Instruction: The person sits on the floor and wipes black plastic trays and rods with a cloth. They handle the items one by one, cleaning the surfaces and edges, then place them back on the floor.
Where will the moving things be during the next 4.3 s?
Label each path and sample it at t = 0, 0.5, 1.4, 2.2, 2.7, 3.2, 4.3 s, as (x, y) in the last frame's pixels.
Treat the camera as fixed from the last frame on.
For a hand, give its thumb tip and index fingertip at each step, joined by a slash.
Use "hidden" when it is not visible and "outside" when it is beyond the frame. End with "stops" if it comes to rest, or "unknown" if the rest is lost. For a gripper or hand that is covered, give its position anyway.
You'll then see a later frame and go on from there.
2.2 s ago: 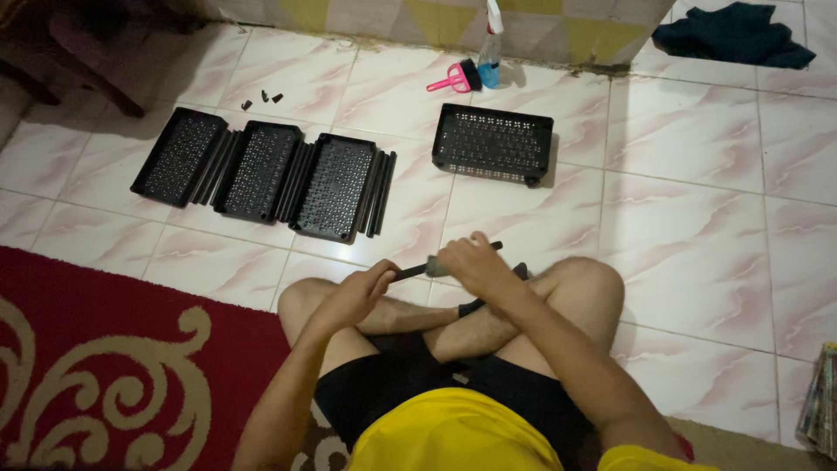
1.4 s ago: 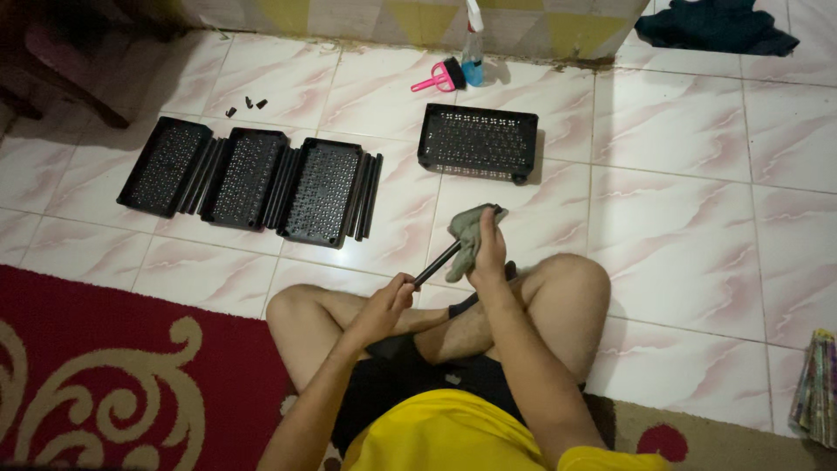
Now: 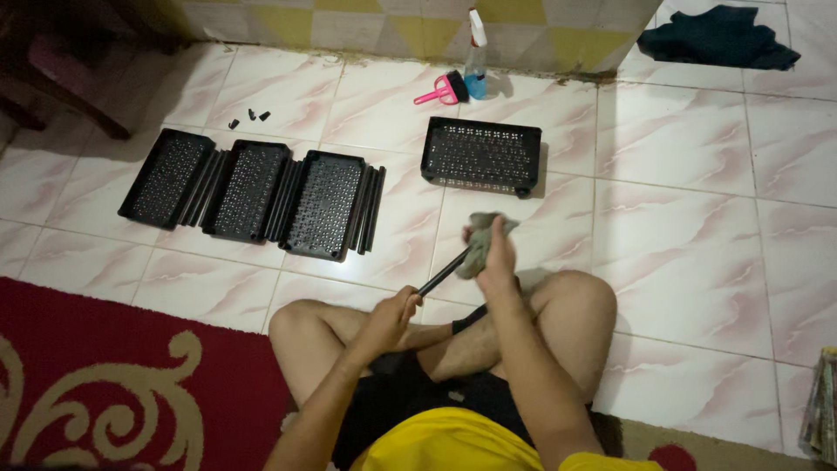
black plastic rod: (455, 264) (448, 275) (462, 248) (390, 224) (374, 194) (379, 188) (369, 204)
grey-green cloth: (479, 241) (424, 285) (453, 271) (526, 227) (503, 225) (495, 217) (517, 145)
black perforated tray with wheels: (481, 154) (481, 154) (481, 154) (481, 154) (481, 154) (481, 154) (458, 195)
left hand: (414, 300)/(414, 304) (402, 281)/(398, 293) (431, 296)/(425, 295) (383, 243)/(374, 247) (377, 230)/(374, 236) (385, 227)/(377, 232) (405, 214)/(406, 211)
right hand: (498, 223)/(479, 224) (433, 282)/(429, 283) (489, 218)/(470, 239) (546, 187)/(529, 204) (512, 190)/(504, 209) (495, 193)/(501, 197) (499, 182)/(501, 171)

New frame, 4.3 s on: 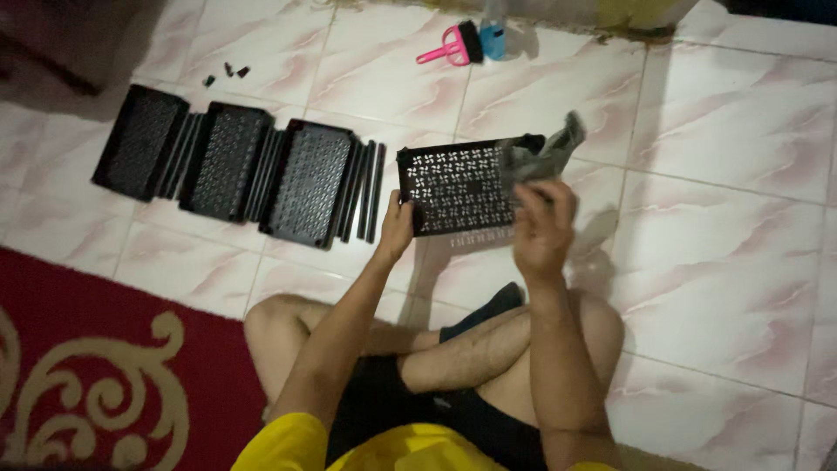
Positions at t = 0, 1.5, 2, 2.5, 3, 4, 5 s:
grey-green cloth: (540, 157) (460, 193) (457, 241) (513, 221) (464, 242) (497, 214) (536, 196)
black perforated tray with wheels: (468, 187) (450, 247) (472, 254) (454, 244) (455, 238) (464, 239) (473, 234)
left hand: (407, 203)/(410, 198) (388, 264)/(389, 253) (393, 264)/(398, 264) (368, 257)/(382, 252) (370, 253)/(385, 253) (390, 244)/(402, 248) (388, 246)/(402, 235)
right hand: (513, 202)/(517, 187) (510, 208)/(516, 218) (418, 254)/(426, 239) (526, 218)/(539, 215) (493, 249)/(495, 221) (487, 230)/(491, 206) (481, 218)/(514, 189)

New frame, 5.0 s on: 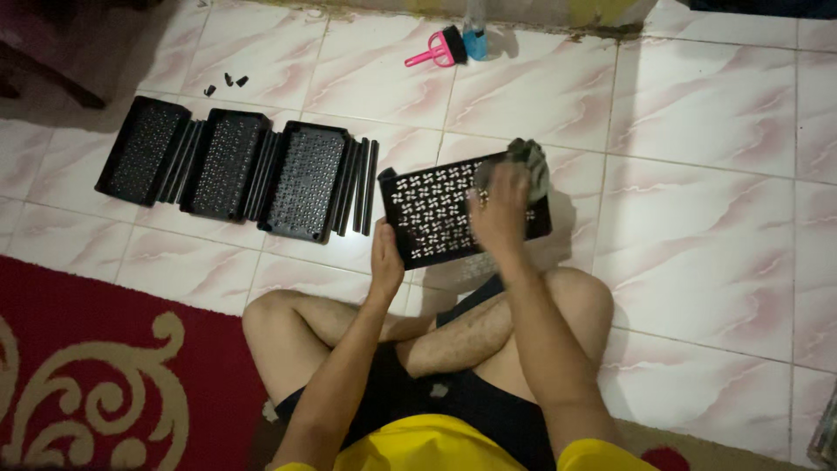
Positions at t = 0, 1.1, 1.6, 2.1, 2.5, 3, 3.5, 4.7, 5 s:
grey-green cloth: (521, 169) (454, 205) (462, 193) (472, 187) (506, 171) (513, 168) (518, 175) (458, 180) (431, 214)
black perforated tray with wheels: (464, 209) (470, 205) (457, 196) (462, 198) (468, 182) (477, 188) (481, 193) (473, 192) (451, 180)
left hand: (385, 226)/(398, 217) (381, 230)/(388, 216) (373, 223)/(389, 214) (373, 225)/(380, 211) (366, 209)/(380, 194) (379, 203)/(393, 191) (396, 202)/(414, 203) (388, 201)/(403, 194) (362, 198)/(374, 193)
right hand: (471, 193)/(500, 164) (417, 228)/(414, 190) (427, 227)/(438, 188) (432, 215)/(456, 175) (461, 199)/(470, 149) (484, 205)/(480, 160) (492, 180)/(517, 147) (420, 216)/(424, 177) (419, 252)/(410, 234)

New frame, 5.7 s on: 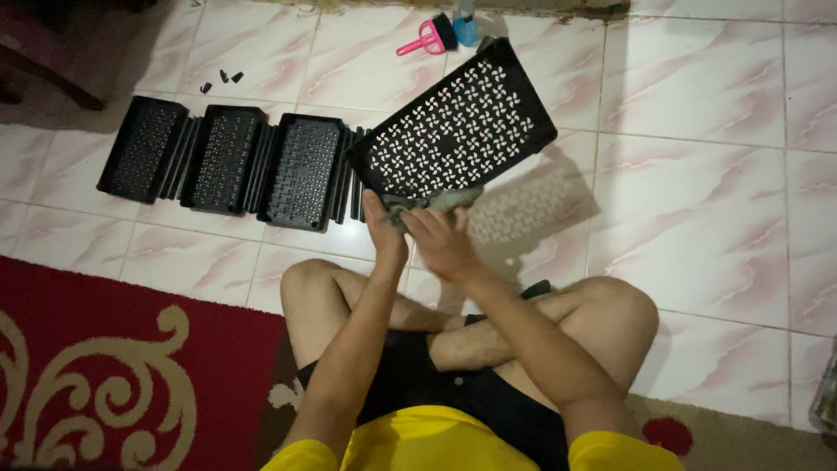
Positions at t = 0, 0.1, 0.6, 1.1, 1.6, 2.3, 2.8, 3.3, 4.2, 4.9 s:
grey-green cloth: (432, 204) (447, 195) (453, 225) (449, 189) (445, 180) (529, 162) (514, 148) (486, 167) (515, 170) (507, 180)
black perforated tray with wheels: (452, 132) (451, 140) (473, 158) (486, 185) (481, 185) (449, 177) (455, 195) (460, 194) (443, 203) (404, 162)
left hand: (367, 195)/(379, 185) (360, 194)/(365, 183) (400, 197)/(402, 193) (413, 214)/(413, 203) (410, 213)/(412, 204) (384, 209)/(377, 198) (391, 228)/(391, 211) (395, 223)/(392, 211) (371, 218)/(368, 207) (335, 208)/(323, 193)
right hand: (419, 233)/(410, 215) (447, 219)/(438, 202) (453, 213)/(439, 214) (430, 220)/(419, 191) (462, 201)/(459, 180) (539, 172)/(552, 146) (509, 173)/(516, 145) (493, 193)/(486, 153) (545, 165)/(552, 141) (529, 173)/(532, 158)

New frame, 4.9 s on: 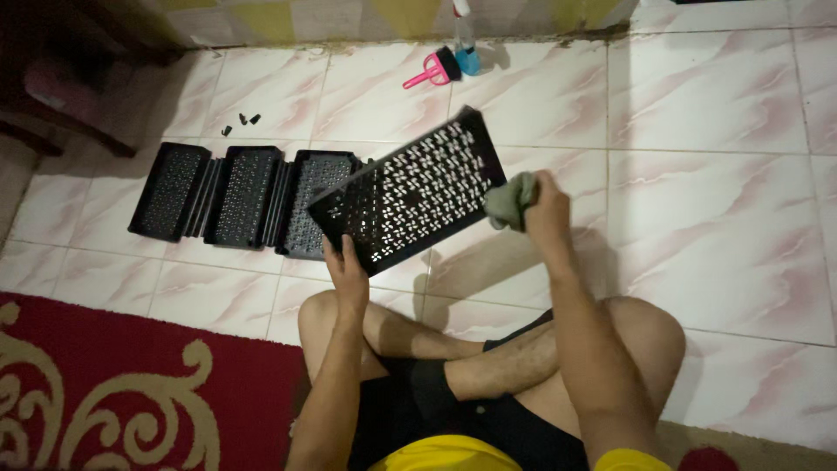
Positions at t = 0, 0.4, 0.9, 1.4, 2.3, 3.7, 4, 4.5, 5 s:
grey-green cloth: (511, 201) (488, 206) (474, 209) (483, 222) (452, 250) (447, 221) (507, 180) (507, 182) (490, 178)
black perforated tray with wheels: (409, 191) (418, 207) (447, 176) (465, 186) (476, 220) (473, 218) (468, 218) (469, 220) (461, 218)
left hand: (346, 241)/(333, 226) (356, 241)/(351, 229) (381, 225)/(369, 215) (404, 235)/(395, 226) (401, 229)/(407, 227) (404, 230)/(407, 223) (399, 231)/(401, 220) (403, 230)/(407, 223) (396, 232)/(398, 225)
right hand: (533, 193)/(535, 178) (512, 207)/(519, 184) (464, 223)/(469, 194) (471, 217)/(477, 220) (485, 232)/(480, 208) (438, 228)/(428, 219) (498, 201)/(500, 175) (495, 192)/(496, 180) (490, 210)/(486, 190)

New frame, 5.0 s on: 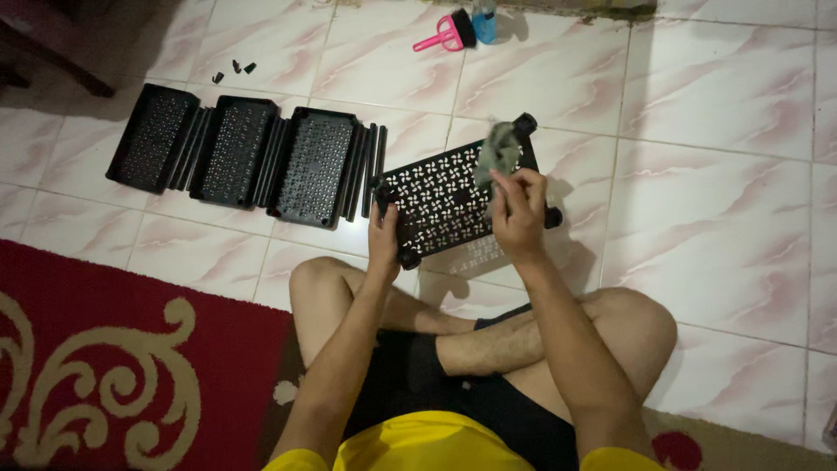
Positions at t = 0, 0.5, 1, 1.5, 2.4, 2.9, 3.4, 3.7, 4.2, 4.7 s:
grey-green cloth: (497, 157) (452, 182) (443, 180) (409, 215) (472, 187) (449, 201) (484, 163) (433, 191) (436, 200) (469, 181)
black perforated tray with wheels: (462, 196) (476, 193) (490, 205) (501, 223) (456, 193) (464, 202) (460, 195) (471, 207) (448, 182) (450, 182)
left hand: (394, 207)/(396, 199) (402, 205)/(406, 196) (398, 199)/(417, 199) (411, 203)/(424, 194) (366, 186)/(394, 182) (394, 191)/(402, 186) (387, 199)/(393, 188) (399, 203)/(399, 193) (373, 200)/(378, 189) (375, 200)/(379, 188)
right hand: (495, 191)/(493, 169) (447, 204)/(431, 174) (438, 207)/(437, 176) (438, 228)/(398, 212) (467, 220)/(471, 188) (452, 226)/(436, 205) (487, 190)/(488, 163) (425, 226)/(423, 205) (447, 231)/(438, 208) (455, 216)/(453, 202)

